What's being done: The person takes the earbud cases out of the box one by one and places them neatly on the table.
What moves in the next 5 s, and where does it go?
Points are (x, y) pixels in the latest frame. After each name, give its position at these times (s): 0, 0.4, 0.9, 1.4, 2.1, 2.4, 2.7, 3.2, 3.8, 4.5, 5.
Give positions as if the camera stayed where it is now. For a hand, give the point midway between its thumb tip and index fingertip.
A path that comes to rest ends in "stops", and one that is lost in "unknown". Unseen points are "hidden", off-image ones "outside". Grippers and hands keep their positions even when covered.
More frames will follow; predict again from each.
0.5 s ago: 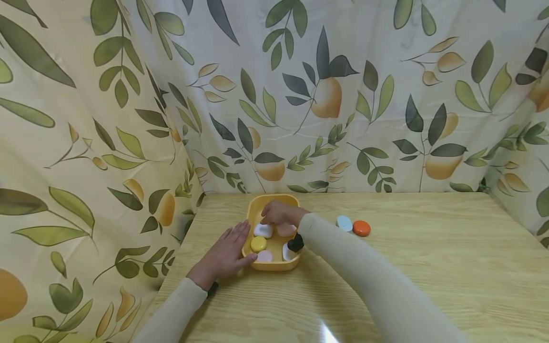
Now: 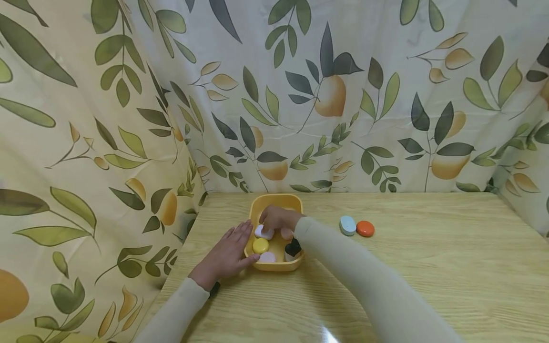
white rectangular earbud case: (263, 232) (263, 234) (264, 234) (264, 230) (270, 224) (274, 223) (276, 223) (283, 220) (292, 217) (308, 219) (321, 217)
right hand: (272, 227) (271, 232) (270, 232) (271, 228) (277, 221) (281, 221) (283, 220) (290, 217) (300, 214) (316, 216) (328, 214)

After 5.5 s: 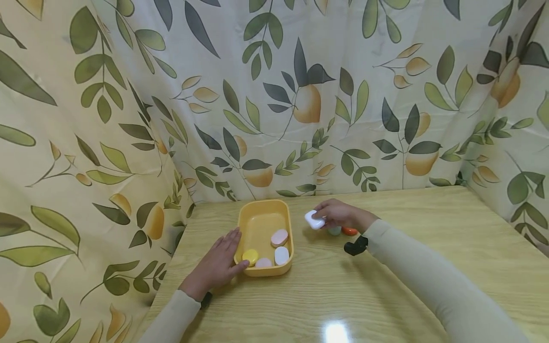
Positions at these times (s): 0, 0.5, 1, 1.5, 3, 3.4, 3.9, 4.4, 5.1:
white rectangular earbud case: (315, 219) (324, 219) (335, 218) (343, 218) (361, 219) (365, 220) stops
right hand: (322, 216) (331, 216) (342, 214) (349, 215) (369, 212) (372, 214) (373, 217) (374, 218) (377, 220)

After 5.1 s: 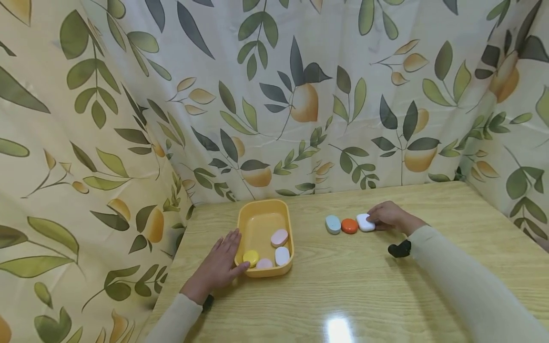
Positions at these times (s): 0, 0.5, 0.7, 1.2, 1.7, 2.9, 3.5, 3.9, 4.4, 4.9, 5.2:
right hand: (376, 218) (379, 216) (378, 212) (360, 206) (339, 203) (302, 204) (287, 209) (280, 216) (273, 222) (272, 229) (276, 233)

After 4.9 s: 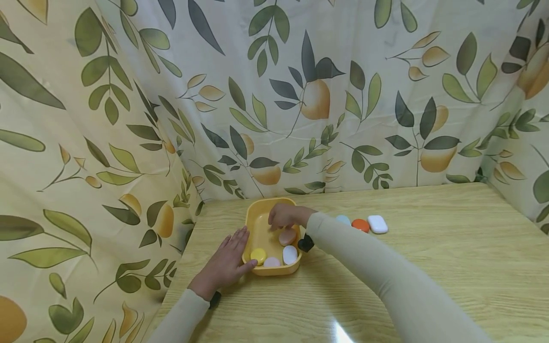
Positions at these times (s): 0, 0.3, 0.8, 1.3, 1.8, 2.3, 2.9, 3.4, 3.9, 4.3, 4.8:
pink oval earbud case: (287, 236) (287, 237) (278, 244) (274, 247) (273, 248) (274, 248) (272, 244) (272, 235) (276, 231) (283, 227) (292, 222)
right hand: (280, 227) (284, 232) (283, 240) (283, 248) (283, 248) (281, 249) (278, 244) (278, 235) (283, 230) (289, 226) (299, 221)

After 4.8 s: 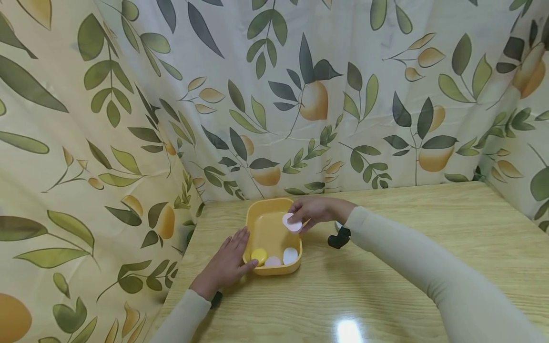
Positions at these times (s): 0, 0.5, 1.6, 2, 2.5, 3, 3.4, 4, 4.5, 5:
pink oval earbud case: (292, 222) (305, 220) (339, 216) (351, 215) (360, 214) (370, 213) (375, 213) (387, 214) (391, 216) (393, 219)
right hand: (298, 221) (311, 219) (344, 214) (357, 212) (367, 209) (376, 209) (382, 209) (392, 210) (397, 211) (400, 213)

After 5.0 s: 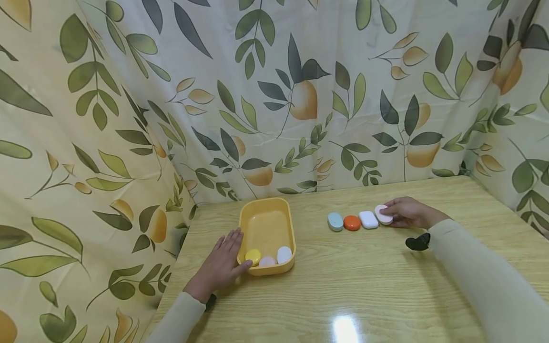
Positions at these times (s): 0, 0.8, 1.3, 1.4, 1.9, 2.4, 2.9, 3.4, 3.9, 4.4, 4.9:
right hand: (390, 209) (389, 213) (391, 213) (391, 213) (393, 212) (395, 207) (367, 201) (332, 202) (307, 211) (292, 214) (284, 221)

